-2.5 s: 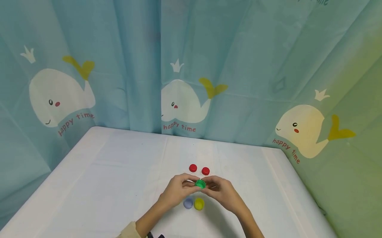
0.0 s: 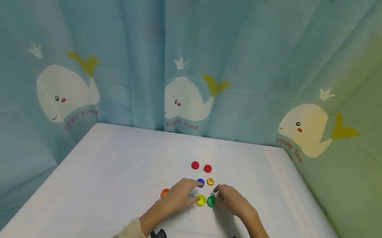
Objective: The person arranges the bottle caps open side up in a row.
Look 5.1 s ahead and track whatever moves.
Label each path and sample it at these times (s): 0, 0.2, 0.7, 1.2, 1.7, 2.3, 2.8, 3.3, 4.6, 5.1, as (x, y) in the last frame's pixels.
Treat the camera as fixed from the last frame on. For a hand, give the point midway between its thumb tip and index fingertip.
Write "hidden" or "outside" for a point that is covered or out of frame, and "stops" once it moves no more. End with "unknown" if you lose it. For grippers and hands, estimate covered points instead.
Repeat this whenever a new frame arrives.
red bottle cap: (195, 165) (195, 165) (195, 165) (195, 165) (195, 165) (195, 166) (197, 166) (198, 162) (204, 170) (204, 172)
left hand: (201, 193) (196, 186) (188, 172) (189, 165) (192, 163) (190, 168) (192, 167) (195, 163) (204, 171) (203, 173)
right hand: (214, 200) (214, 193) (209, 179) (202, 166) (196, 166) (196, 168) (196, 168) (198, 165) (205, 172) (204, 176)

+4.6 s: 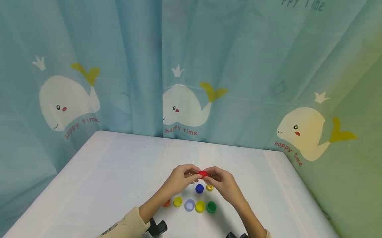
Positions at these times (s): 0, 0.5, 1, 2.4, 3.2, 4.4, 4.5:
red bottle cap: (202, 174) (201, 176) (205, 180) (218, 199) (221, 206) stops
left hand: (202, 176) (201, 177) (206, 182) (216, 201) (220, 211) (196, 187) (196, 186)
right hand: (203, 177) (202, 180) (206, 184) (218, 204) (222, 210) (206, 189) (205, 188)

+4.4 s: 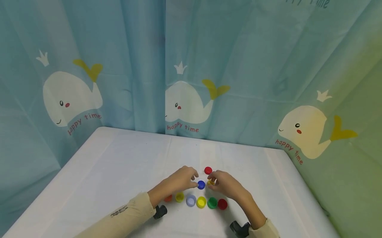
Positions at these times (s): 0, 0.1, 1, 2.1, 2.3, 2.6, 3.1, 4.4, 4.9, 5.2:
dark blue bottle cap: (201, 185) (201, 185) (202, 184) (200, 167) (199, 162) (199, 158) (199, 160) (213, 185) (219, 191) (221, 193)
left hand: (198, 183) (198, 183) (200, 187) (200, 167) (198, 161) (199, 158) (200, 160) (211, 186) (218, 193) (221, 194)
right hand: (208, 185) (207, 185) (202, 188) (200, 171) (199, 165) (201, 158) (201, 163) (212, 187) (218, 193) (220, 194)

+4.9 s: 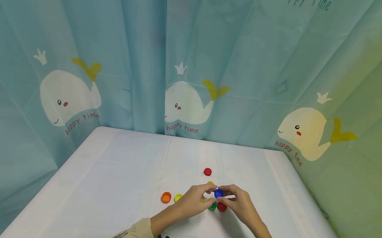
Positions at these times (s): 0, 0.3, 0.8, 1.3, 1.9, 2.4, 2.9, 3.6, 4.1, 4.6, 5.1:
dark blue bottle cap: (218, 193) (221, 195) (227, 199) (231, 204) (232, 207) stops
left hand: (218, 195) (221, 196) (228, 202) (231, 209) (231, 212) (218, 198) (200, 174) stops
right hand: (218, 194) (220, 196) (227, 201) (231, 207) (232, 209) (230, 207) (219, 184) (211, 177) (210, 177) (207, 175) (208, 174)

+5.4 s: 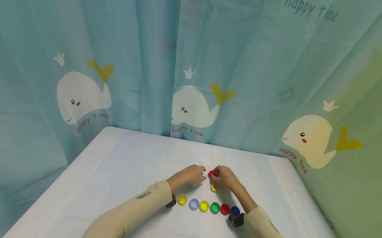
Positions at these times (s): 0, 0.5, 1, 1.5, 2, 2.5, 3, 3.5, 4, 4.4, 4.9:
red bottle cap: (212, 174) (212, 171) (211, 170) (209, 168) (211, 165) (214, 169) (216, 174) (217, 184) (221, 189) (228, 192) (233, 196)
left hand: (205, 177) (205, 174) (209, 171) (208, 170) (210, 166) (213, 167) (215, 175) (217, 185) (221, 185) (225, 188) (228, 198)
right hand: (211, 177) (211, 175) (210, 173) (208, 169) (212, 167) (215, 169) (217, 174) (216, 186) (221, 191) (227, 194) (233, 199)

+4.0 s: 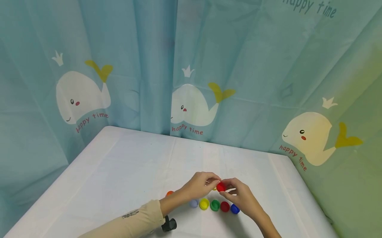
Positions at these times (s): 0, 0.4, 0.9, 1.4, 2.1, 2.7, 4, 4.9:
red bottle cap: (221, 187) (228, 190) (232, 194) (237, 197) (246, 207) stops
left hand: (220, 183) (225, 186) (227, 196) (233, 199) (242, 211) (242, 212) (209, 185) (211, 186)
right hand: (220, 189) (227, 192) (232, 197) (237, 201) (246, 210) (245, 212) (223, 187) (214, 187)

